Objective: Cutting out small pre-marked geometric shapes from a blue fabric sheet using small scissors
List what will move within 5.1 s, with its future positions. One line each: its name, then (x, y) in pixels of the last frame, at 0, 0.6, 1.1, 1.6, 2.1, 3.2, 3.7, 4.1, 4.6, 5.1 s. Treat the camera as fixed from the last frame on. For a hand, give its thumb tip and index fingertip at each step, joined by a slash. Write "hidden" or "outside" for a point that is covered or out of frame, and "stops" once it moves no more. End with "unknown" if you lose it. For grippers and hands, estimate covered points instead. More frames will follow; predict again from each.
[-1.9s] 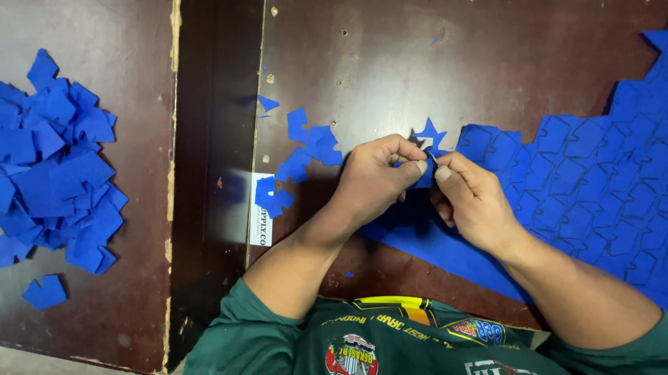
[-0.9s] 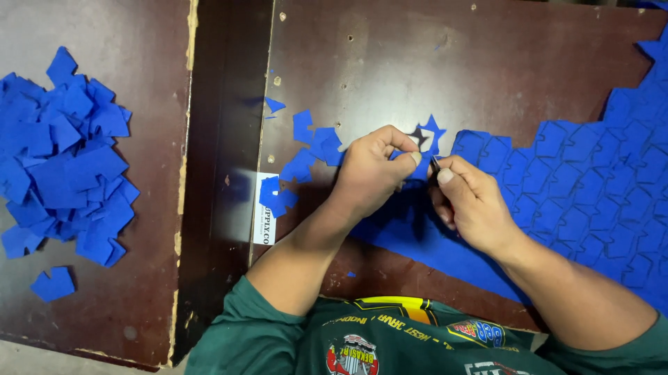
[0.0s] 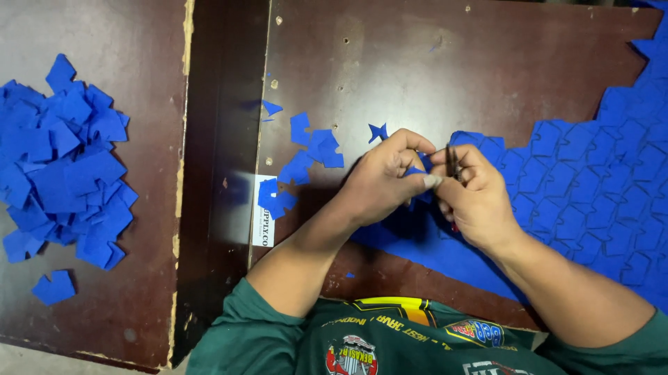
red-handled thread snips: (452, 172) (462, 185) (442, 190) (440, 171) (437, 170) (441, 164) (444, 165) (459, 178) (478, 166) (434, 186)
small blue fabric pentagon: (420, 169) (421, 149) (412, 142) (416, 147) (415, 146) (420, 151) (423, 153) (424, 162) (444, 161) (419, 146)
left hand: (433, 180)/(432, 151) (423, 155)/(424, 165) (412, 153)/(413, 161) (415, 159)/(410, 168) (414, 158)/(408, 170) (418, 163)/(413, 173) (421, 164)/(411, 176) (424, 171)/(410, 180) (436, 177)/(429, 182) (405, 157)/(407, 165)
right hand: (433, 180)/(434, 161) (467, 157)/(441, 147) (442, 172)/(418, 171) (443, 169)/(425, 179) (441, 168)/(423, 178) (442, 165)/(429, 186) (443, 163)/(431, 187) (462, 154)/(443, 152) (453, 159)/(464, 148) (437, 178)/(415, 185)

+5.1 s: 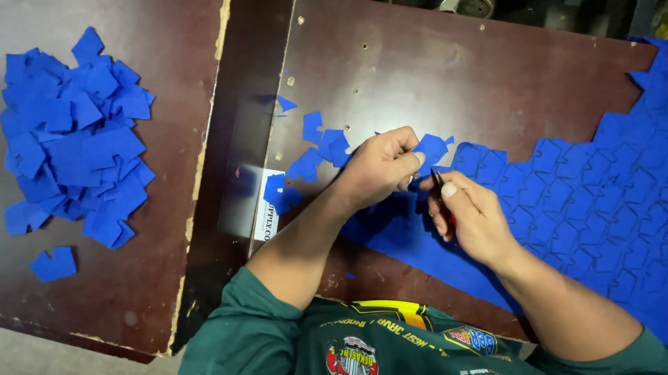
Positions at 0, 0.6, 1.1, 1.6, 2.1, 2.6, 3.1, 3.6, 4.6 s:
red-handled thread snips: (440, 192) (483, 171) (457, 191) (451, 187) (450, 175) (452, 173) (480, 174) (441, 196) (436, 181)
small blue fabric pentagon: (430, 151) (449, 160) (434, 157) (430, 153) (434, 158) (436, 159) (448, 173) (428, 147) (439, 160)
left hand: (416, 161)/(417, 169) (436, 173)/(432, 178) (431, 160)/(427, 161) (430, 153)/(426, 169) (435, 157)/(426, 174) (437, 161)/(429, 174) (446, 190)/(437, 191) (415, 147)/(415, 162) (423, 163)/(422, 173)
right hand: (444, 184)/(422, 190) (466, 170)/(467, 147) (456, 174)/(437, 158) (453, 176)/(432, 183) (450, 173)/(431, 184) (452, 173)/(435, 185) (457, 171)/(463, 161) (444, 182)/(420, 180) (439, 181)/(426, 201)

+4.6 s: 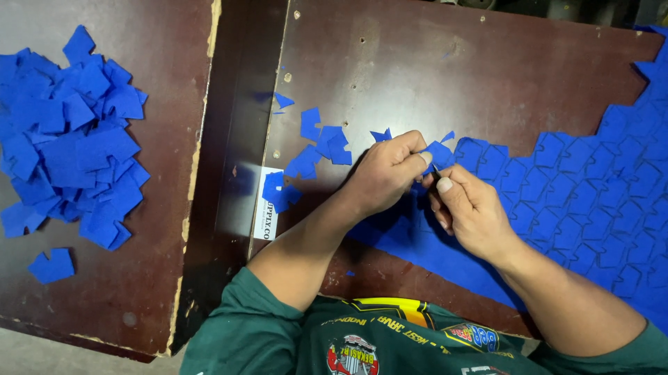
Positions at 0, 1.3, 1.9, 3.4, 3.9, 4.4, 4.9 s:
red-handled thread snips: (436, 178) (472, 170) (449, 187) (442, 175) (443, 179) (462, 171) (443, 177)
left hand: (423, 160)/(421, 170) (436, 173)/(434, 179) (427, 149)/(428, 146) (432, 153)/(427, 157) (432, 150)/(427, 155) (424, 163)/(425, 160) (419, 149)/(424, 147)
right hand: (439, 177)/(426, 198) (450, 172)/(455, 153) (452, 171)/(432, 173) (447, 174)/(433, 179) (448, 173)/(434, 175) (441, 178)/(445, 154) (451, 179)/(427, 166)

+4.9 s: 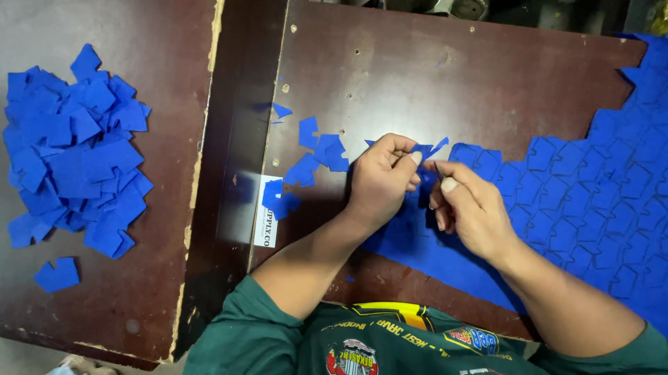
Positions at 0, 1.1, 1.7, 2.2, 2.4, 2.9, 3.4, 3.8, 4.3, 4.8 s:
red-handled thread snips: (439, 182) (442, 178) (441, 177) (438, 177) (439, 177) (441, 176) (441, 175) (469, 185) (462, 187) (440, 180)
small blue fabric pentagon: (423, 156) (430, 167) (430, 166) (428, 166) (431, 167) (434, 165) (434, 169) (432, 177) (433, 169) (429, 174)
left hand: (415, 155)/(420, 154) (430, 165)/(431, 167) (429, 164)/(432, 165) (428, 163)/(431, 162) (430, 168)/(431, 169) (434, 171)/(433, 171) (432, 169)/(433, 175) (420, 173)/(435, 165) (432, 166)/(428, 170) (425, 171)/(425, 177)
right hand: (446, 184)/(423, 172) (451, 179)/(434, 181) (448, 176)/(433, 183) (444, 175)/(432, 182) (445, 176)/(435, 182) (446, 175)/(436, 183) (447, 175)/(437, 181) (475, 161)/(460, 147) (466, 162)/(449, 150) (443, 180)/(427, 194)

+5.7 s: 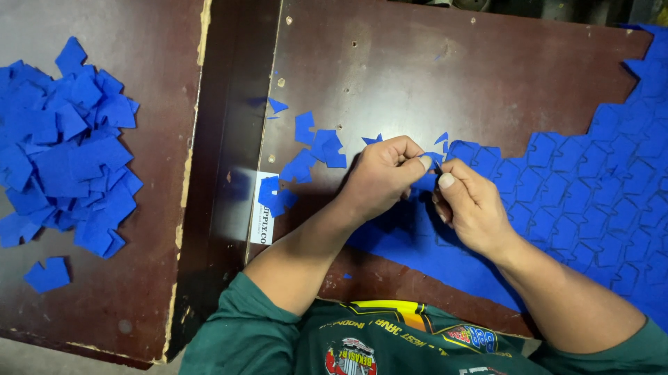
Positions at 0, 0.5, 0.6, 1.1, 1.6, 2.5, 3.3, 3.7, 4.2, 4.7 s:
red-handled thread snips: (438, 173) (440, 172) (440, 171) (441, 169) (462, 181) (432, 170) (452, 176) (439, 176) (441, 174) (453, 182)
small blue fabric pentagon: (428, 170) (429, 172) (430, 173) (431, 176) (417, 147) (375, 178) (418, 156) (415, 160) (419, 164) (420, 167)
left hand: (423, 164)/(426, 171) (425, 165)/(428, 173) (425, 168)/(430, 174) (425, 173)/(431, 177) (413, 162)/(419, 133) (365, 182)/(373, 172) (424, 163)/(426, 159) (421, 168)/(427, 169) (427, 174)/(430, 175) (427, 175)/(429, 176)
right hand: (442, 172)/(430, 191) (442, 172)/(431, 191) (442, 172)/(433, 192) (442, 172)/(432, 188) (468, 155)/(445, 151) (439, 173)/(421, 163) (460, 176)/(439, 168) (447, 177)/(428, 176) (448, 177)/(430, 178) (460, 170)/(442, 170)

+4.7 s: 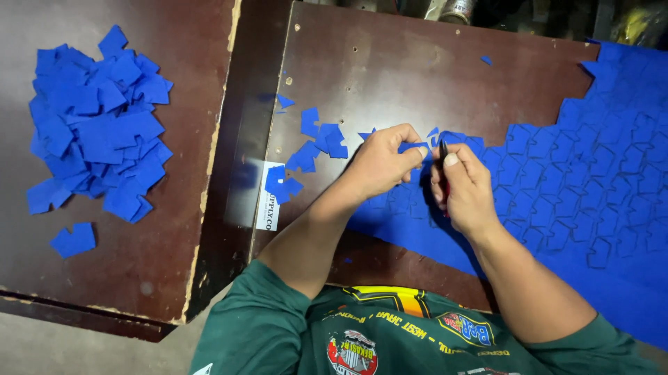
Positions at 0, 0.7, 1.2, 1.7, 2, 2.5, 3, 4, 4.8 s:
red-handled thread snips: (444, 167) (429, 162) (430, 160) (437, 157) (432, 158) (431, 160) (447, 175) (430, 161) (441, 162)
left hand: (421, 157)/(422, 158) (417, 152)/(422, 154) (417, 156)/(422, 156) (419, 157)/(422, 162) (417, 155)/(420, 159) (416, 150)/(421, 153) (417, 152)/(421, 155) (422, 155)/(424, 159) (406, 147)/(414, 139)
right hand: (449, 155)/(433, 157) (435, 162)/(418, 167) (436, 161)/(419, 166) (443, 156)/(428, 160) (440, 158)/(422, 163) (438, 163)/(421, 170) (450, 158)/(433, 153) (436, 159)/(422, 173) (448, 154)/(428, 157)

